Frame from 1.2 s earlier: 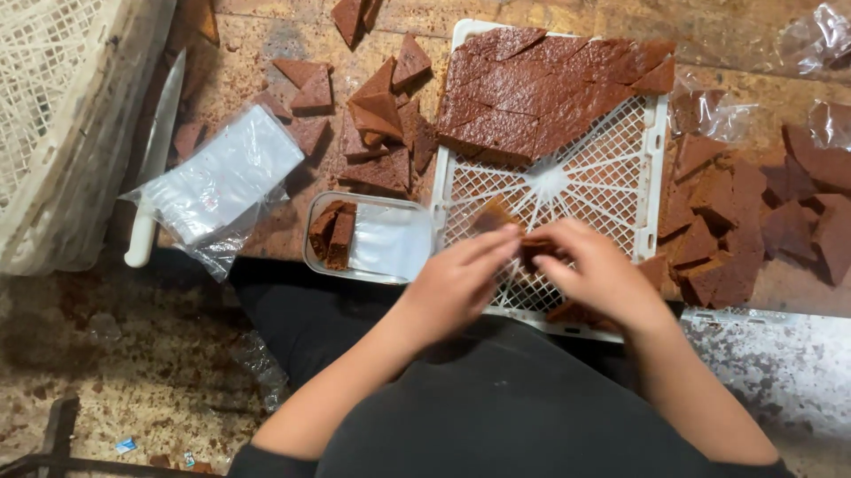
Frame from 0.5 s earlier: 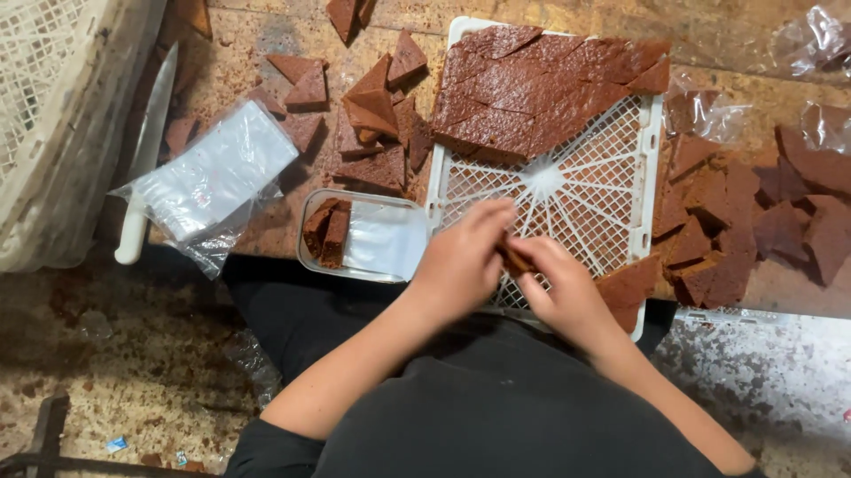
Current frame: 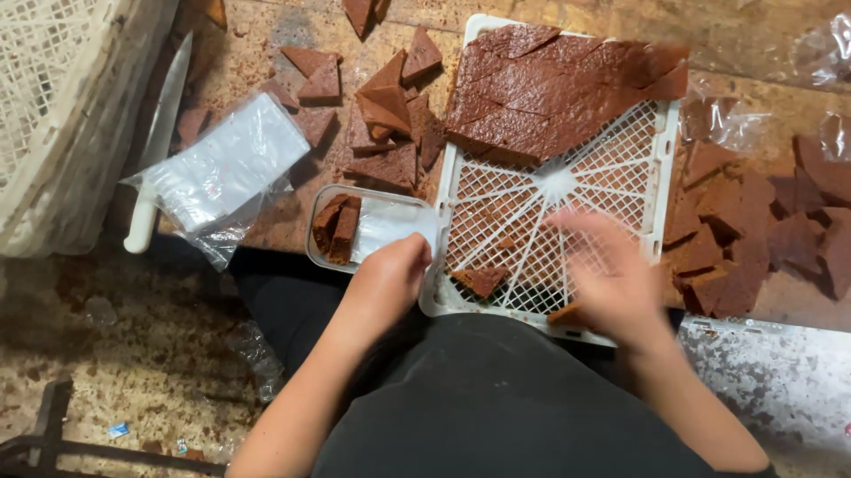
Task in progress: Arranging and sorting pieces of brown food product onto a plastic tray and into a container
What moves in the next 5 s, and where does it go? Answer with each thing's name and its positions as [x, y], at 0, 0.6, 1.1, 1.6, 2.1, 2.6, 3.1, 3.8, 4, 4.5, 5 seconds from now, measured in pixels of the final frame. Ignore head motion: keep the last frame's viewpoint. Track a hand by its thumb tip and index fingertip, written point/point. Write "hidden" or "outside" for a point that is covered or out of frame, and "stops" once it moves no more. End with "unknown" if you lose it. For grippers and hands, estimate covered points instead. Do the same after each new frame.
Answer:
brown cake triangle: [481, 280] [496, 225] hidden hidden hidden hidden hidden hidden hidden hidden hidden
long brown cake wedge: [572, 315] [572, 315] [620, 310] [539, 188] [539, 188] [539, 188] [539, 188] [539, 188] [539, 188] [513, 179] [538, 191]
brown cake triangle: hidden hidden hidden [510, 218] [487, 231] [459, 205] hidden hidden hidden hidden hidden
brown cake triangle: hidden hidden hidden [459, 208] [459, 208] [459, 208] [459, 208] [441, 238] [458, 211] hidden hidden
clear plastic wrapper: [406, 232] [488, 235] hidden hidden hidden hidden hidden hidden hidden hidden hidden
clear plastic wrapper: hidden hidden [412, 236] [407, 231] [403, 240] [452, 211] hidden hidden hidden hidden hidden
clear plastic wrapper: hidden hidden hidden hidden hidden hidden [405, 237] [409, 229] [465, 221] hidden hidden
left hand: [422, 266]/[424, 262] [502, 292]/[530, 269] [425, 268]/[414, 265] [429, 265]/[438, 254] [401, 277]/[407, 267] [467, 276]/[493, 228] [430, 273]/[428, 264] [412, 257]/[431, 211] [458, 281]/[492, 248] [432, 275]/[430, 262] [418, 270]/[431, 253]
right hand: [560, 258]/[552, 217] [499, 254]/[515, 220] [672, 287]/[697, 276] [506, 264]/[529, 233] [506, 254]/[490, 220] [490, 263]/[486, 244] [498, 207]/[473, 170] [463, 262]/[445, 239] [478, 240]/[467, 210] [506, 212]/[514, 166] [547, 188]/[548, 174]

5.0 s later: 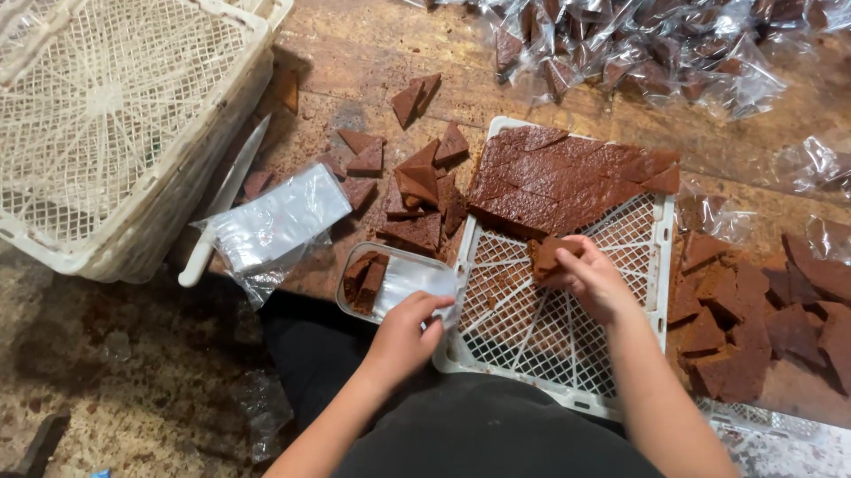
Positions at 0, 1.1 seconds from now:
right hand: [560, 257]/[560, 245] [542, 276]/[570, 229]

